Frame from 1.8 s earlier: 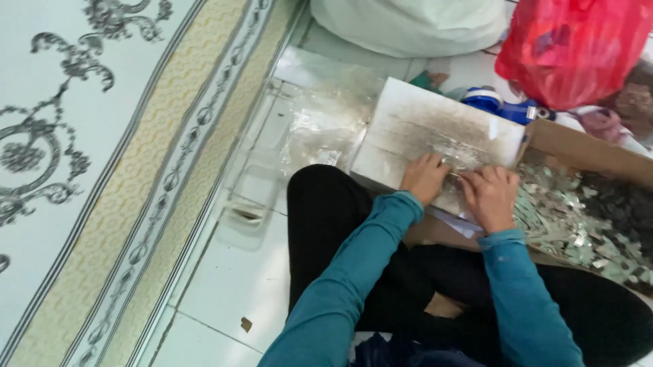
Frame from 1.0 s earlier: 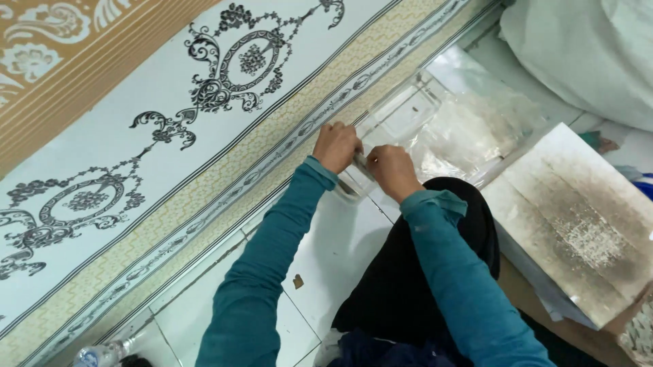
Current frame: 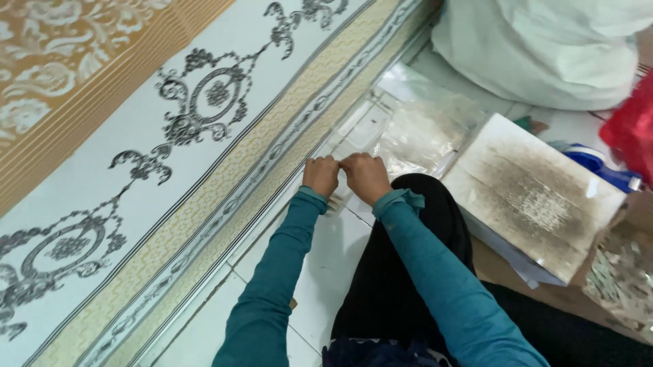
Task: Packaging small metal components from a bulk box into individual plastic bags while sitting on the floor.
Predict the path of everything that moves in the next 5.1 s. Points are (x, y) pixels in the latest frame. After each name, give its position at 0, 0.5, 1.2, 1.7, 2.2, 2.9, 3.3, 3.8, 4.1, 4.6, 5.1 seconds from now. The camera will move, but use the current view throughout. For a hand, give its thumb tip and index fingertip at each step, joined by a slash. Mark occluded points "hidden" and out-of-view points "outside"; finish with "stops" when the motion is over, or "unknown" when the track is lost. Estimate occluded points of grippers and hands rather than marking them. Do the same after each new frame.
round silver metal disc: hidden hidden hidden hidden hidden hidden (618, 261) (647, 251) (591, 219) (585, 212) (578, 204)
left hand: (331, 171)/(332, 175) (550, 210)/(559, 207) (598, 271)/(610, 260) (587, 256)/(608, 242) (582, 247)/(598, 234) (606, 250)/(621, 248) (603, 254)/(614, 253) (622, 250)/(641, 247) (574, 221)/(585, 215) (566, 204)/(578, 191) (580, 273)/(583, 265)
right hand: (346, 167)/(340, 167) (574, 212)/(571, 199) outside (612, 287)/(620, 274) (609, 256)/(604, 242) (586, 283)/(596, 274) (608, 270)/(613, 259) (644, 257)/(637, 243) (587, 224)/(586, 213) (596, 214)/(599, 202) (616, 273)/(618, 267)

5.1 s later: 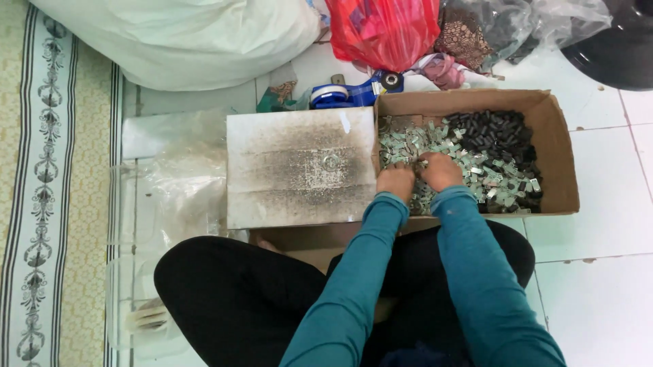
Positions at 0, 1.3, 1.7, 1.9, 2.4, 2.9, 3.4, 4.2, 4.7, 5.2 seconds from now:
round silver metal disc: hidden hidden hidden hidden hidden (416, 159) (412, 158) (332, 174) stops
left hand: (406, 180)/(404, 171) (340, 174)/(332, 158) (418, 166)/(426, 153) (421, 179)/(428, 167) (407, 183)/(411, 177) (411, 164)/(409, 155) (407, 164)/(408, 152) (333, 177)/(330, 167) (342, 171)/(342, 154) (414, 189)/(413, 174)
right hand: (418, 168)/(418, 160) (346, 165)/(344, 154) (424, 148)/(422, 142) (449, 157)/(447, 151) (424, 170)/(422, 157) (420, 163)/(420, 159) (415, 161)/(417, 158) (342, 176)/(347, 170) (368, 155)/(367, 148) (429, 159)/(430, 152)

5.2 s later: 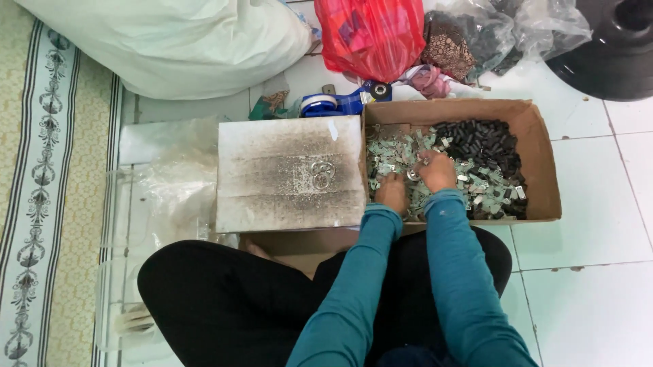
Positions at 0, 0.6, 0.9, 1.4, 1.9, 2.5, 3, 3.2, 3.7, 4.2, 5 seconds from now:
round silver metal disc: hidden (408, 171) (404, 166) (383, 169) (334, 178) stops
round silver metal disc: hidden hidden hidden hidden hidden hidden (400, 170) (380, 162) (339, 170) (333, 166) (333, 166)
left hand: (404, 193)/(403, 179) (389, 173)/(390, 160) (392, 167)/(393, 158) (381, 176)/(388, 164) (332, 187)/(332, 173) (394, 192)/(395, 188) (396, 184)/(397, 165) (375, 172)/(382, 155) (338, 181)/(337, 161) (394, 174)/(390, 159) (385, 174)/(386, 187)
right hand: (418, 164)/(420, 157) (411, 171)/(410, 168) (401, 167)/(405, 159) (382, 164)/(382, 156) (337, 173)/(335, 163) (410, 181)/(403, 170) (404, 172)/(402, 165) (384, 161)/(384, 155) (348, 160)/(349, 151) (393, 153)/(390, 143) (377, 149)/(374, 143)

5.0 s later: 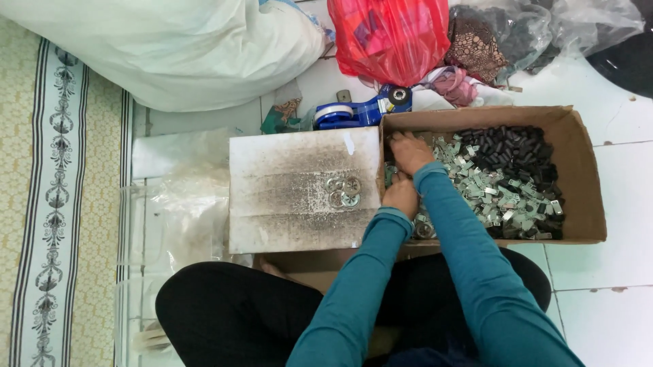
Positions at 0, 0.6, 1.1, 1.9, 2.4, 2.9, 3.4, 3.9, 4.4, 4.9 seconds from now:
rusty round metal disc: hidden hidden hidden hidden hidden hidden hidden (401, 165) (349, 173) (349, 173)
left hand: (406, 186)/(407, 199) (410, 188)/(414, 180) (404, 187)/(409, 178) (408, 182)/(413, 179) (398, 174)/(402, 162) (400, 189)/(405, 179) (400, 182)/(404, 178) (401, 178)/(395, 155) (345, 179)/(345, 168) (348, 185)/(354, 169)
right hand: (397, 155)/(393, 148) (399, 163)/(399, 154) (406, 180)/(408, 171) (396, 146)/(401, 135) (408, 151)/(408, 146) (393, 153)/(389, 139) (392, 157)/(393, 152) (403, 159)/(400, 147) (351, 166)/(342, 159) (376, 160)/(369, 153)

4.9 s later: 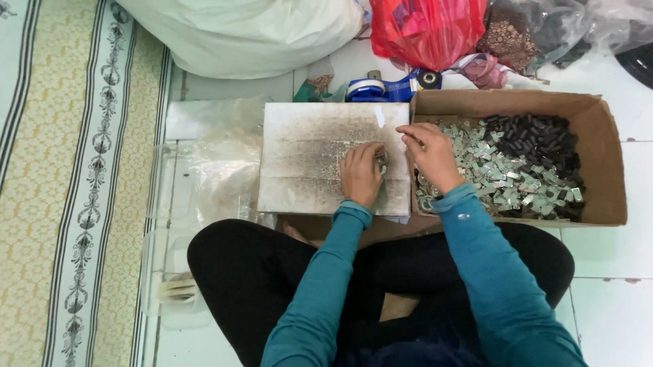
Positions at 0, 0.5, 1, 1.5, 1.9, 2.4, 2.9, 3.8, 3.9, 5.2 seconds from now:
round silver metal disc: hidden hidden hidden hidden hidden hidden hidden (434, 153) (426, 153) (359, 167)
left hand: (374, 161)/(380, 146) (432, 193)/(433, 186) (433, 183)/(436, 172) (387, 178)/(387, 164) (375, 182)/(371, 165) (446, 184)/(449, 177) (431, 174)/(424, 164) (436, 156)/(441, 147) (425, 155)/(429, 146) (360, 164)/(362, 157)
right hand: (404, 137)/(399, 129) (451, 183)/(448, 185) (451, 176)/(448, 175) (389, 175)/(392, 167) (377, 174)/(378, 163) (456, 162)/(451, 158) (451, 174)/(440, 162) (444, 154)/(446, 146) (433, 154)/(436, 144) (399, 156)/(403, 144)

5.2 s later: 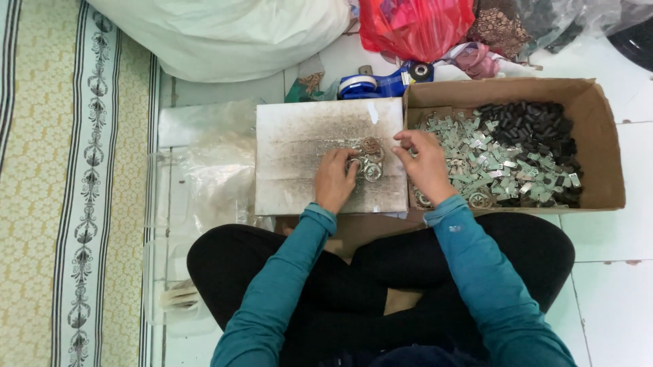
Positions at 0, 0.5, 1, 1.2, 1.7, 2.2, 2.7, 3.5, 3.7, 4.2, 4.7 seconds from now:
round silver metal disc: hidden hidden hidden hidden (437, 164) (439, 164) (437, 155) (374, 154) (359, 154) stops
left hand: (355, 162)/(356, 155) (425, 180)/(425, 181) (426, 184)/(423, 182) (425, 179)/(423, 174) (433, 164)/(431, 160) (434, 159)/(431, 157) (437, 155)/(433, 154) (373, 145)/(370, 141) (439, 162)/(440, 155) (429, 175)/(425, 173) (413, 159)/(412, 150)
right hand: (393, 151)/(397, 139) (448, 173)/(439, 169) (443, 175)/(438, 178) (445, 172)/(440, 174) (444, 166)/(447, 160) (425, 174)/(438, 156) (423, 161)/(437, 144) (414, 148)/(411, 135) (448, 159)/(451, 149) (443, 167)/(436, 159) (419, 153)/(420, 149)

